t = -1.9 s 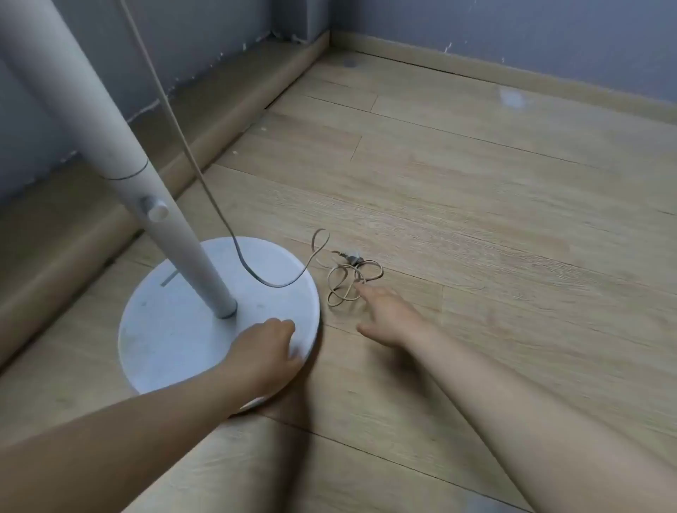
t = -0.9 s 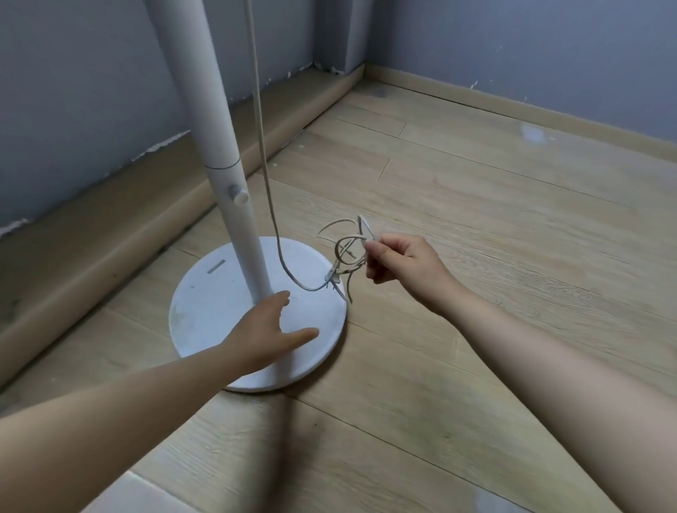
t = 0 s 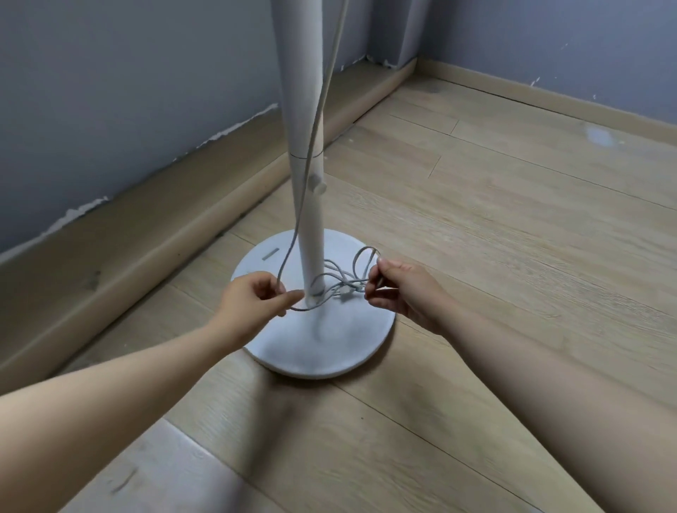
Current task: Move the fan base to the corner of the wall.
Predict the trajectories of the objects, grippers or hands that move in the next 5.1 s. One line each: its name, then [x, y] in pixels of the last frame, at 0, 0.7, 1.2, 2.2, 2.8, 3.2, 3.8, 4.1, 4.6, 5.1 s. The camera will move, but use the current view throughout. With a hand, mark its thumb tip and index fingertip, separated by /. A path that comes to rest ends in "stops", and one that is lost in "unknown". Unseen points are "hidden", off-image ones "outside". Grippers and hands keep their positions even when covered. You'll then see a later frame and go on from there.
white pedestal fan: [309, 206] [309, 206] [312, 215] [319, 217] [318, 225] [318, 227] [320, 220] [326, 215] [361, 160] outside
bundled power cord with plug: [347, 278] [356, 297] [360, 301] [364, 298] [363, 303] [373, 305] [378, 309] [384, 311] [397, 290] [572, 119]
left hand: [302, 294]/[281, 303] [280, 308]/[246, 297] [264, 293]/[237, 307] [262, 271]/[235, 309] [247, 285]/[223, 317] [244, 286]/[220, 320] [250, 284]/[226, 318] [247, 280]/[223, 314] [243, 234]/[225, 270] outside/[253, 64]
right hand: [376, 257]/[371, 276] [366, 287]/[387, 283] [361, 289]/[387, 291] [361, 288]/[375, 292] [368, 286]/[376, 297] [362, 288]/[383, 311] [372, 278]/[386, 310] [378, 274]/[388, 307] [392, 245]/[400, 282] [568, 25]/[549, 128]

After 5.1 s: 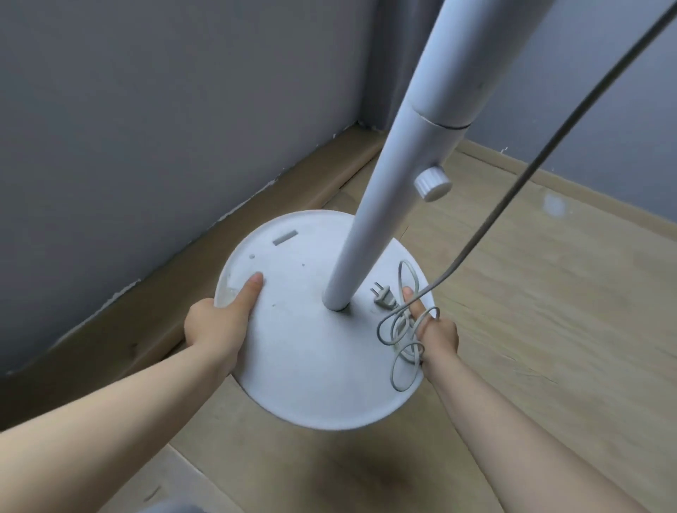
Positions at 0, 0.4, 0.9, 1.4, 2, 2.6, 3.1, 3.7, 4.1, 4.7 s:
white pedestal fan: [376, 222] outside hidden hidden hidden hidden hidden hidden hidden hidden
bundled power cord with plug: [406, 331] outside hidden hidden hidden hidden hidden hidden hidden hidden
left hand: [257, 269]/[241, 300] outside/[299, 37] unknown
right hand: [405, 284]/[407, 319] outside unknown

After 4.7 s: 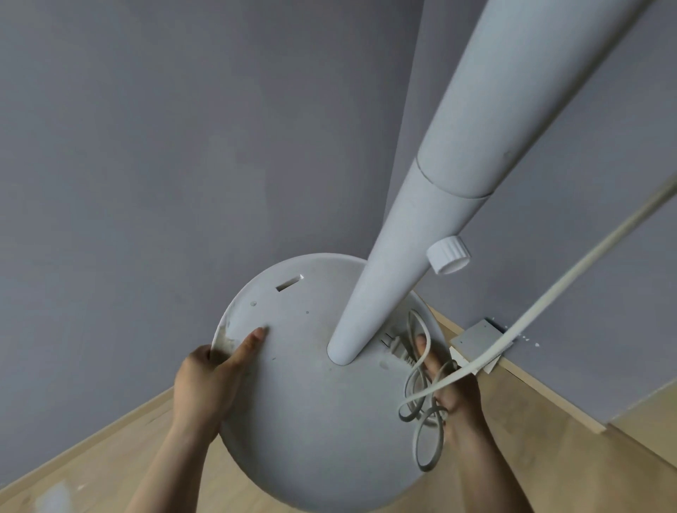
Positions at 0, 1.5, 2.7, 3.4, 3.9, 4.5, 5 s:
white pedestal fan: [391, 276] [403, 146] [383, 127] [395, 145] [383, 142] [365, 167] [358, 202]
bundled power cord with plug: [422, 391] [420, 202] [407, 164] [420, 179] [408, 168] [390, 190] [383, 218]
left hand: [261, 328]/[230, 367] [354, 159]/[338, 182] [370, 152]/[360, 171] [394, 169]/[386, 187] [393, 167]/[390, 182] [374, 191]/[376, 205] [362, 228]/[365, 239]
right hand: [419, 344]/[421, 372] [417, 184]/[418, 195] [398, 150]/[404, 160] [406, 169]/[417, 175] [396, 161]/[409, 163] [377, 182]/[388, 184] [371, 212]/[381, 212]

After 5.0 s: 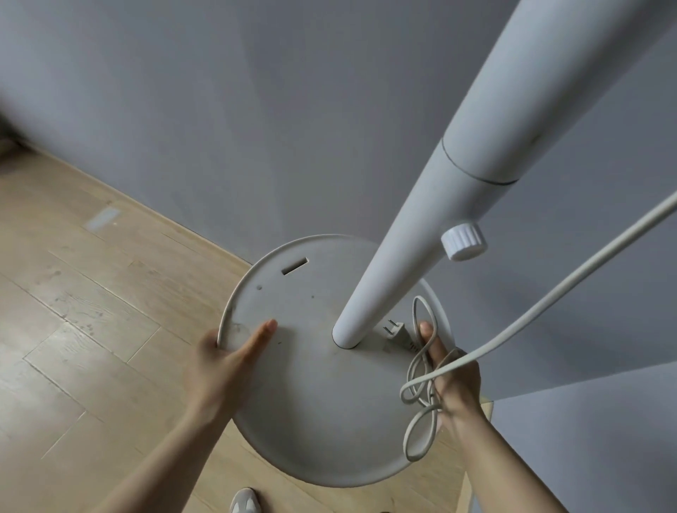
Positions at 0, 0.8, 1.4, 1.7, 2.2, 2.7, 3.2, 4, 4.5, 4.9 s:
white pedestal fan: [403, 262] [364, 345] [375, 379] [384, 386] [393, 370] [385, 362] [383, 356] [381, 360] [373, 358] [353, 355]
bundled power cord with plug: [423, 378] [368, 411] [375, 439] [382, 447] [389, 426] [382, 412] stops
left hand: [275, 318]/[258, 343] [290, 379]/[278, 386] [301, 410]/[288, 410] [306, 416]/[294, 414] [323, 393]/[312, 397] [324, 382]/[314, 387] [326, 376]/[316, 381] [325, 376]/[309, 380] [327, 386]/[307, 381] [330, 392]/[303, 378]
right hand: [423, 323]/[441, 360] [372, 379]/[374, 400] [377, 407]/[380, 427] [384, 414]/[389, 435] [393, 398]/[395, 417] [386, 393]/[383, 399] [387, 390]/[385, 395] [378, 386]/[386, 404] [379, 388]/[388, 403] [381, 386]/[391, 398]

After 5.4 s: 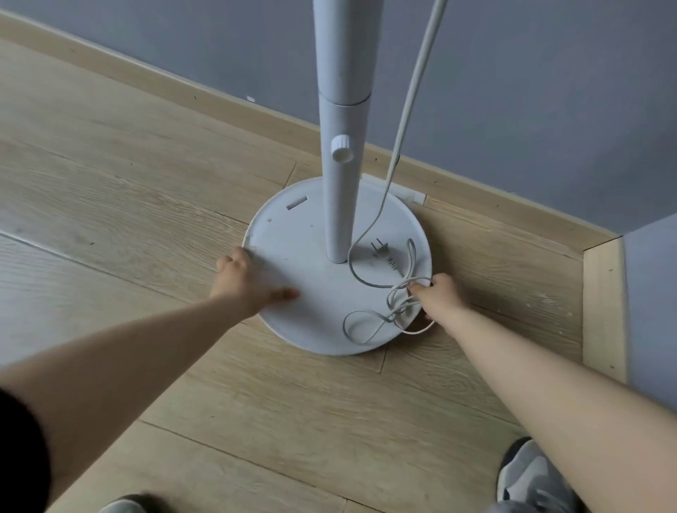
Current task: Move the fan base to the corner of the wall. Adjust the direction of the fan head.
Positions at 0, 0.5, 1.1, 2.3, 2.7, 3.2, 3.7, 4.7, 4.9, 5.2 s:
white pedestal fan: [341, 182] [359, 183] [387, 186] [586, 221] [594, 221] [635, 243] outside outside outside hidden
bundled power cord with plug: [398, 299] [404, 295] [414, 294] [521, 320] [517, 317] [546, 329] [572, 340] [576, 339] [583, 343] outside
left hand: [299, 293]/[246, 256] [307, 293]/[255, 262] [312, 293]/[260, 262] [413, 307]/[358, 268] [414, 307]/[358, 263] [442, 325]/[392, 268] [461, 342]/[422, 278] [465, 342]/[427, 276] [477, 336]/[443, 283] [542, 321]/[500, 256]
right hand: [406, 280]/[417, 288] [403, 269]/[417, 272] [411, 265]/[437, 262] [516, 296]/[526, 294] [505, 282]/[512, 290] [548, 297]/[559, 281] [582, 317]/[572, 304] [580, 316]/[579, 306] [565, 321]/[572, 309] [596, 295]/[605, 266]

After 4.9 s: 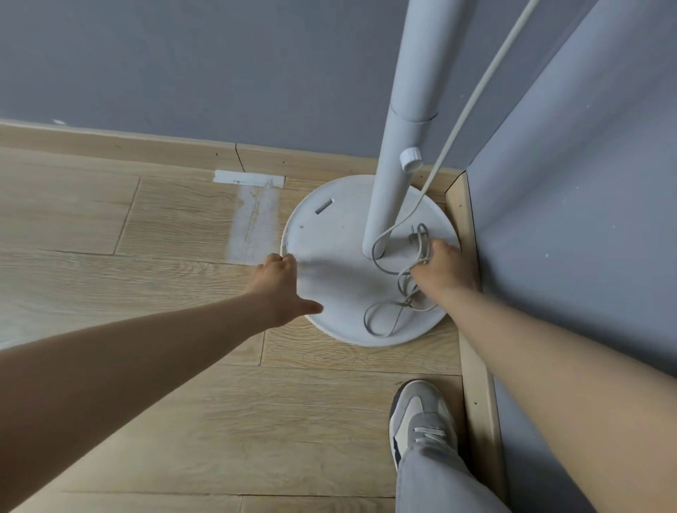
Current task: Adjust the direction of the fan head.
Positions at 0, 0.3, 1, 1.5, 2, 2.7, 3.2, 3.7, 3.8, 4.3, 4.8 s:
left hand: [326, 305]/[295, 262] [331, 280]/[298, 226] unknown
right hand: [416, 266]/[425, 253] [389, 241]/[412, 209] unknown

